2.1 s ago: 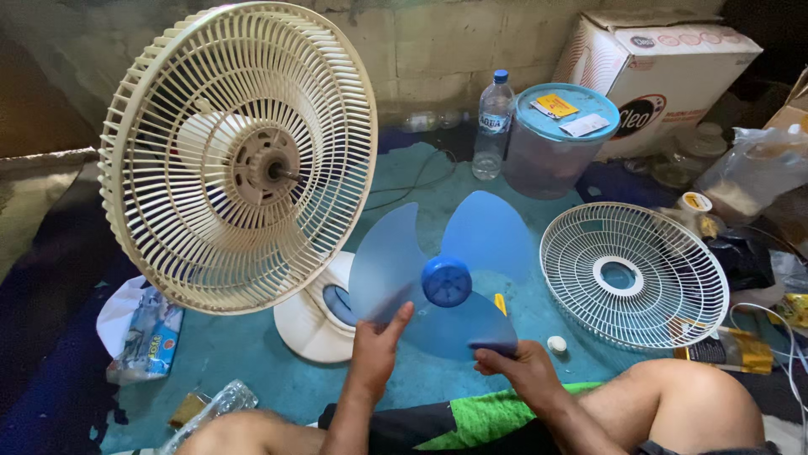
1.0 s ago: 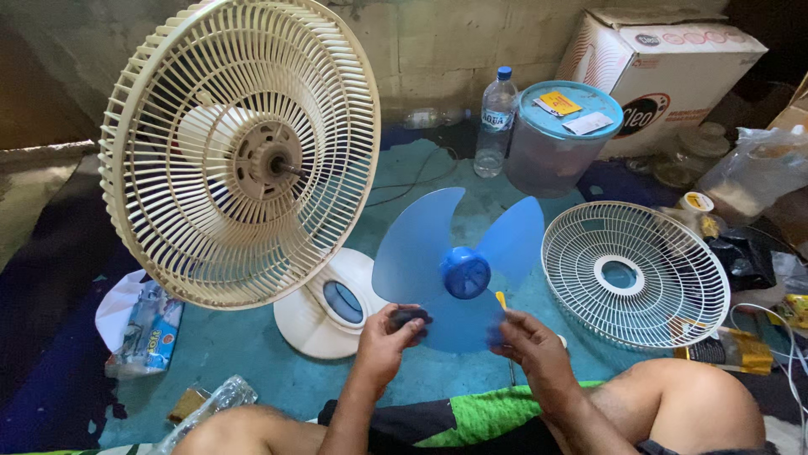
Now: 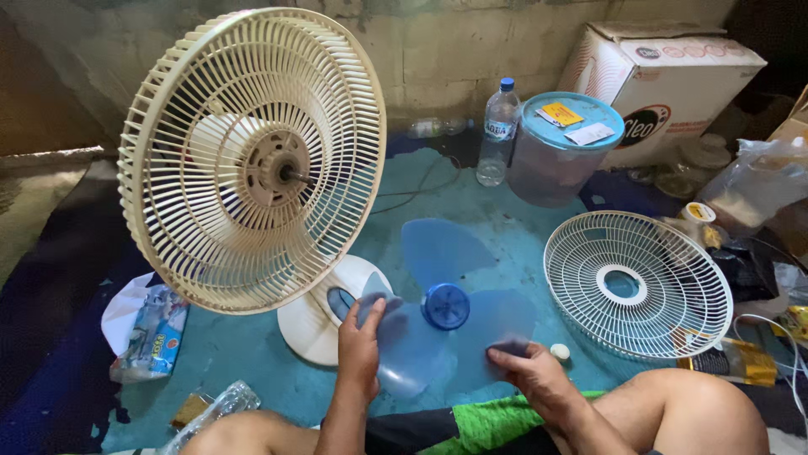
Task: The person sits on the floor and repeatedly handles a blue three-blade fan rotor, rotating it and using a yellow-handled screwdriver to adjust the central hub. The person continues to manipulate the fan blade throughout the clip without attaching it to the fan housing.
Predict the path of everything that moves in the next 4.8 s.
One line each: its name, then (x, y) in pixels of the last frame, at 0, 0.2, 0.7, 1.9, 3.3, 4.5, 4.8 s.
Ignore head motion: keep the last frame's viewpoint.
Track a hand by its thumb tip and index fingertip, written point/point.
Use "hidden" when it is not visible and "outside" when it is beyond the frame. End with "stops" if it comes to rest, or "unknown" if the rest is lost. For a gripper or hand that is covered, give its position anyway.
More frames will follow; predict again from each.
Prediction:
blue three-blade fan rotor: (444, 306) (451, 300) (467, 292) (454, 298) (461, 297) (457, 315) (455, 304)
left hand: (380, 302)/(385, 295) (387, 308)/(394, 287) (413, 325)/(420, 300) (433, 327)/(432, 317) (411, 336)/(412, 324) (391, 324)/(391, 318) (390, 312)/(393, 302)
right hand: (496, 352)/(491, 350) (500, 346)/(494, 345) (525, 329)/(521, 321) (486, 363)/(475, 349) (502, 338)/(500, 329) (513, 336)/(516, 326) (509, 335)/(512, 333)

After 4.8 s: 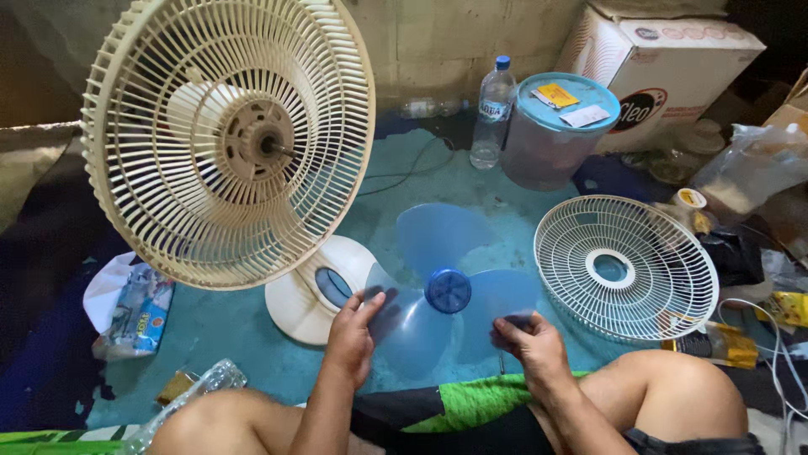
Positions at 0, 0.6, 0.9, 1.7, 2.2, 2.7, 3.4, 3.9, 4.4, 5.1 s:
blue three-blade fan rotor: (447, 291) (445, 291) (446, 280) (447, 290) (444, 286) (442, 287) (437, 280) (445, 291) (447, 295) (450, 268)
left hand: (380, 298)/(384, 288) (376, 294)/(385, 287) (379, 298)/(386, 274) (397, 306)/(399, 286) (397, 297)/(402, 289) (403, 297)/(415, 303) (399, 292)/(414, 300) (413, 299)/(421, 307) (424, 340)/(414, 328) (384, 297)/(388, 291)
right hand: (502, 323)/(505, 320) (507, 317)/(511, 313) (503, 318)/(503, 315) (499, 314)/(495, 311) (482, 330)/(477, 324) (478, 335)/(474, 327) (494, 311)/(498, 299) (508, 308)/(506, 306) (513, 307)/(509, 306) (517, 306)/(516, 303)

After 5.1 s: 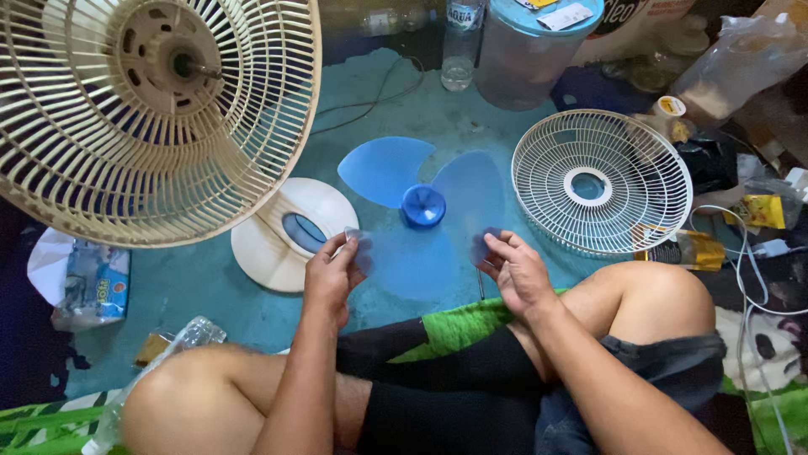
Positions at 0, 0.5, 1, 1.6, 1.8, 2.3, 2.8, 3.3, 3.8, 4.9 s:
blue three-blade fan rotor: (423, 206) (434, 237) (438, 222) (438, 219) (439, 223) (433, 237) (443, 232) (449, 226) (445, 230) (434, 195)
left hand: (353, 240)/(359, 235) (355, 240)/(364, 238) (362, 249)/(365, 237) (375, 251)/(378, 238) (374, 252)/(379, 239) (355, 237)/(370, 232) (392, 256)/(397, 247) (398, 277)/(401, 271) (370, 247)/(382, 245) (367, 244)/(371, 238)
right hand: (493, 241)/(492, 238) (501, 240)/(500, 238) (505, 239)/(504, 235) (506, 242)/(502, 236) (506, 246)/(501, 241) (478, 254)/(478, 243) (472, 260)/(467, 253) (477, 256)/(472, 247) (501, 241)/(511, 241) (488, 248)/(487, 243)

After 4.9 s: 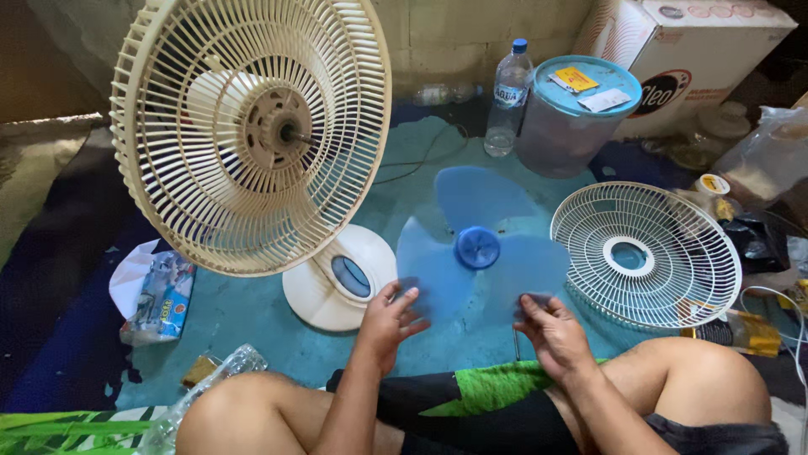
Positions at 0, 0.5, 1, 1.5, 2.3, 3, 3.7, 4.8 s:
blue three-blade fan rotor: (477, 248) (474, 238) (485, 248) (490, 231) (496, 217) (492, 226) (486, 235) (488, 236)
left hand: (413, 290)/(416, 284) (405, 280)/(413, 273) (401, 272)/(414, 265) (406, 272)/(418, 258) (423, 257)/(428, 252) (420, 267)/(420, 266) (418, 279)/(418, 283) (417, 280)/(414, 282)
right hand: (529, 302)/(527, 298) (524, 304)/(518, 299) (509, 314)/(505, 313) (524, 294)/(515, 292) (536, 281)/(531, 281) (536, 290)/(535, 289) (534, 296)/(537, 299) (535, 301)/(536, 302)

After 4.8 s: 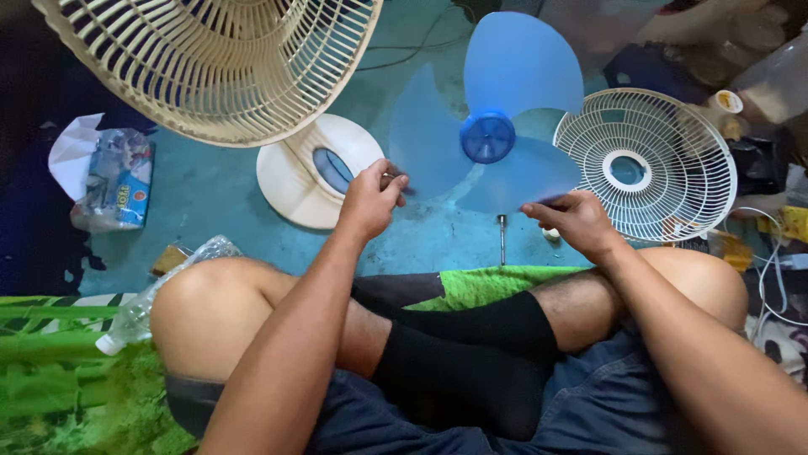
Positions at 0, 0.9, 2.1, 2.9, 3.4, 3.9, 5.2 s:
blue three-blade fan rotor: (486, 136) (496, 119) (492, 123) (487, 136) (489, 155) (488, 150) (487, 166)
left hand: (404, 180)/(400, 183) (418, 189)/(423, 168) (402, 176)/(388, 152) (403, 180)/(404, 168) (409, 185)/(414, 174) (408, 179)/(417, 173) (415, 182)/(424, 176)
right hand: (526, 211)/(526, 213) (530, 206)/(523, 205) (536, 201)/(527, 199) (519, 218)/(515, 216) (512, 225)/(508, 227) (509, 229)/(506, 230) (518, 222)/(515, 215)

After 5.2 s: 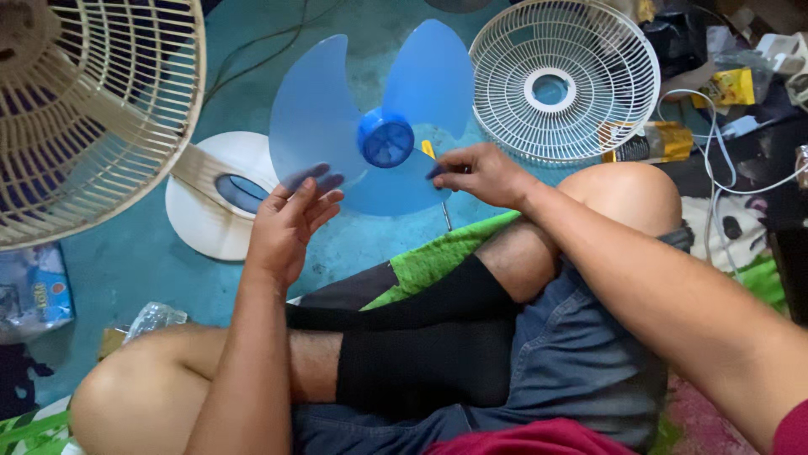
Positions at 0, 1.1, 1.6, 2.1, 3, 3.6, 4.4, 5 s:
blue three-blade fan rotor: (385, 138) (386, 136) (385, 137) (386, 138) (384, 146) (382, 141) (358, 161) (381, 146)
left hand: (311, 181)/(322, 170) (329, 185)/(334, 177) (325, 186)/(338, 175) (325, 188)/(340, 180) (320, 183)/(342, 178) (326, 184)/(343, 178) (329, 198)/(343, 195) (355, 179)/(364, 180)
right hand: (437, 185)/(434, 178) (437, 183)/(433, 182) (436, 184)/(435, 183) (437, 183)/(436, 181) (437, 192)/(435, 185) (437, 184)/(434, 181) (417, 211)/(412, 202) (427, 200)/(422, 196)

